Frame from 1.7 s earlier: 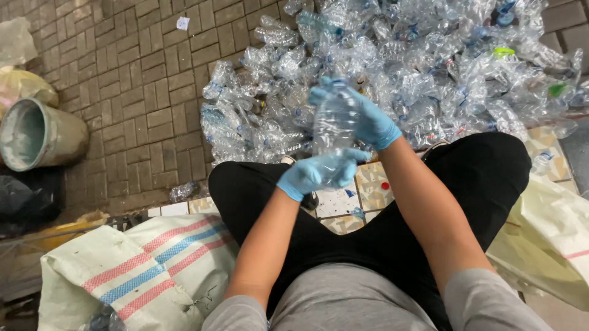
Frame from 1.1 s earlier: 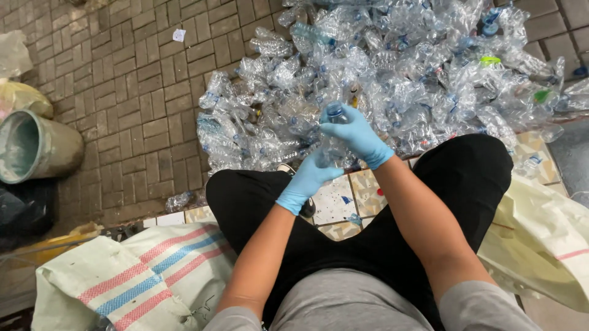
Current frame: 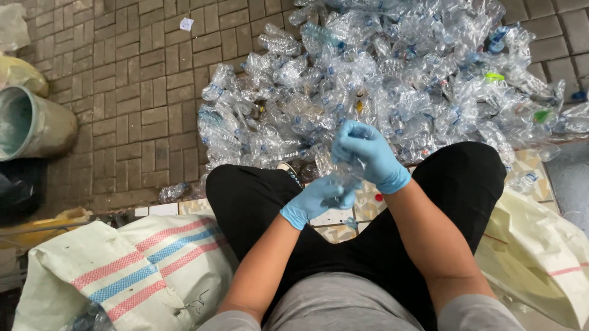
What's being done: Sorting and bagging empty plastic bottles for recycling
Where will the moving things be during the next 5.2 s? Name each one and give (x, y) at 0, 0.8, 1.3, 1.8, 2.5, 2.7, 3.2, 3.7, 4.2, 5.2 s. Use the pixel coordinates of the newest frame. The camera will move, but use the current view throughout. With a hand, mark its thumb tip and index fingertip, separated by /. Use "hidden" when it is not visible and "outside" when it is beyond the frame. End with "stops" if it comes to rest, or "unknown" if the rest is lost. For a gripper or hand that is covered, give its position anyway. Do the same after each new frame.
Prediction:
clear plastic bottle: (348, 167) (326, 151) (341, 165) (331, 153) (335, 182) (336, 182) (327, 164) (270, 190) hidden hidden
left hand: (344, 188)/(354, 189) (343, 163)/(338, 176) (330, 169)/(345, 184) (330, 168)/(331, 170) (340, 198)/(339, 212) (329, 199)/(335, 198) (334, 174)/(330, 179) (278, 204)/(265, 195) outside (330, 137)/(316, 124)
right hand: (340, 141)/(343, 142) (320, 125)/(317, 127) (334, 135)/(333, 138) (327, 142)/(329, 140) (344, 153)/(300, 133) (328, 142)/(306, 138) (317, 139)/(320, 137) (336, 128)/(321, 112) (338, 124)/(326, 117) (356, 120)/(356, 114)

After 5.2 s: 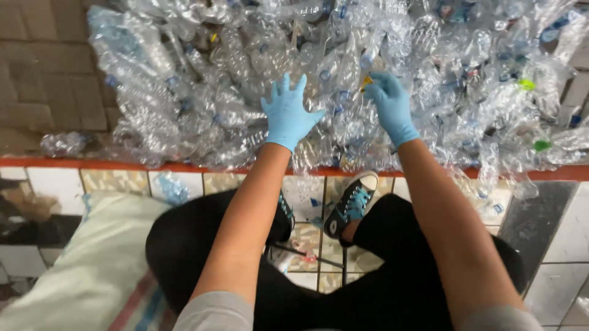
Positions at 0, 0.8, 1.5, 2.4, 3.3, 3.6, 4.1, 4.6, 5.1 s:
blue-tinted plastic bottle: hidden hidden (352, 45) (405, 173) (389, 235) (382, 297) (410, 277) (410, 296) (393, 266)
left hand: (324, 114)/(304, 77) (326, 109)/(305, 79) (345, 111)/(326, 67) (409, 203)/(397, 190) (390, 266)/(377, 227) outside/(377, 282) (387, 311)/(380, 255) (398, 298)/(391, 263) (387, 276)/(386, 245)

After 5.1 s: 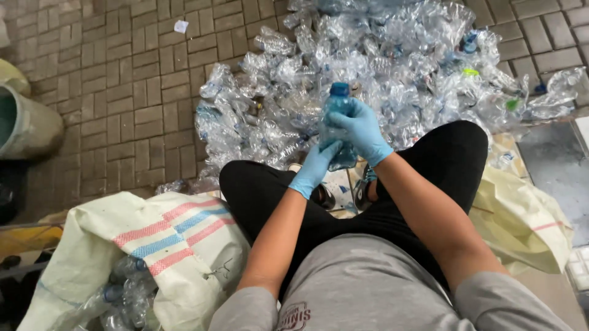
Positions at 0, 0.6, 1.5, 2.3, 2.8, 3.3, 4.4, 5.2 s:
blue-tinted plastic bottle: (339, 126) (341, 141) (341, 132) (325, 119) (342, 159) (333, 132) (340, 128) (328, 122)
left hand: (347, 145)/(345, 137) (356, 172)/(350, 162) (341, 161)/(338, 150) (342, 156)/(321, 130) (334, 187)/(348, 167) (340, 159)/(333, 152) (352, 145)/(347, 141) (340, 139)/(338, 141)
right hand: (326, 116)/(334, 106) (331, 108)/(331, 125) (336, 100)/(338, 110) (314, 119)/(323, 104) (352, 131)/(339, 127) (318, 110)/(324, 103) (321, 104)/(326, 99) (312, 106)/(316, 100)

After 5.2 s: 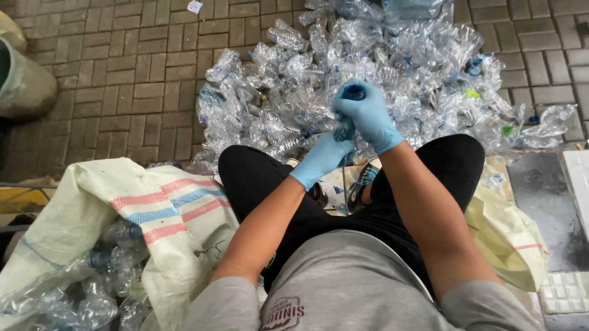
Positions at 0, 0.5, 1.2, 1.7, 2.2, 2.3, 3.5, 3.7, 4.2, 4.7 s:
blue-tinted plastic bottle: (348, 121) (337, 104) outside outside outside outside stops
white woven sack with red and blue stripes: (115, 244) (115, 244) (115, 244) (115, 244) outside outside outside outside outside outside
left hand: (355, 140)/(352, 142) (344, 120)/(336, 117) (130, 277)/(72, 282) outside (127, 323)/(60, 317) (132, 307)/(86, 287) (103, 273)/(66, 265) (133, 271)/(102, 267) (99, 294)/(66, 293) unknown
right hand: (334, 102)/(339, 97) (326, 90)/(330, 82) (75, 279)/(32, 250) (60, 326)/(3, 313) (181, 307)/(112, 316) (155, 293)/(149, 293) (214, 307)/(193, 318) (206, 279)/(183, 289) (201, 318)/(173, 325) (144, 288)/(98, 246)

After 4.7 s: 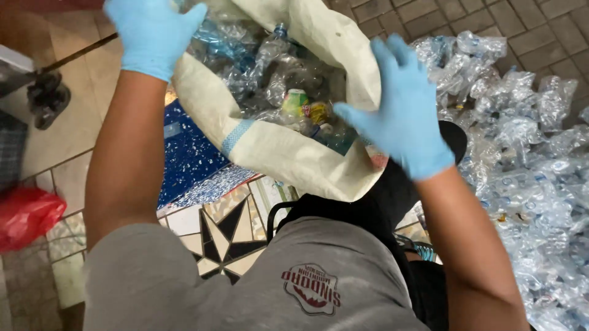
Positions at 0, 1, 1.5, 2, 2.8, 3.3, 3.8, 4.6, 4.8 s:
white woven sack with red and blue stripes: (276, 97) (277, 80) (255, 86) (258, 78) hidden hidden (384, 107) stops
right hand: (339, 112)/(374, 46) outside unknown

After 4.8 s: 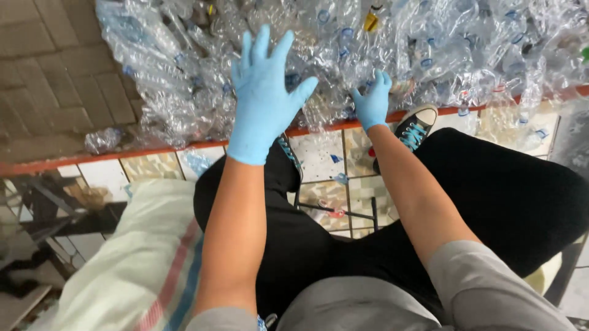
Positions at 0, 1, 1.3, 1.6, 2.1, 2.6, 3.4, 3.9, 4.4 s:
clear plastic bottle with blue neck ring: hidden (365, 119) (354, 165) (327, 167) (365, 252) (333, 218) (338, 262) outside (364, 240)
left hand: (317, 80)/(291, 32) (387, 119)/(366, 85) (335, 138)/(338, 108) (310, 126)/(315, 106) (368, 293)/(399, 248) (373, 224)/(370, 213) (395, 269)/(382, 267) outside (407, 233)/(406, 229)
right hand: (355, 91)/(377, 71) (371, 154)/(407, 116) (369, 187)/(412, 168) (350, 202)/(388, 192) (386, 211)/(348, 196) (331, 209)/(323, 190) (329, 250)/(343, 253) outside (326, 274)/(338, 231)

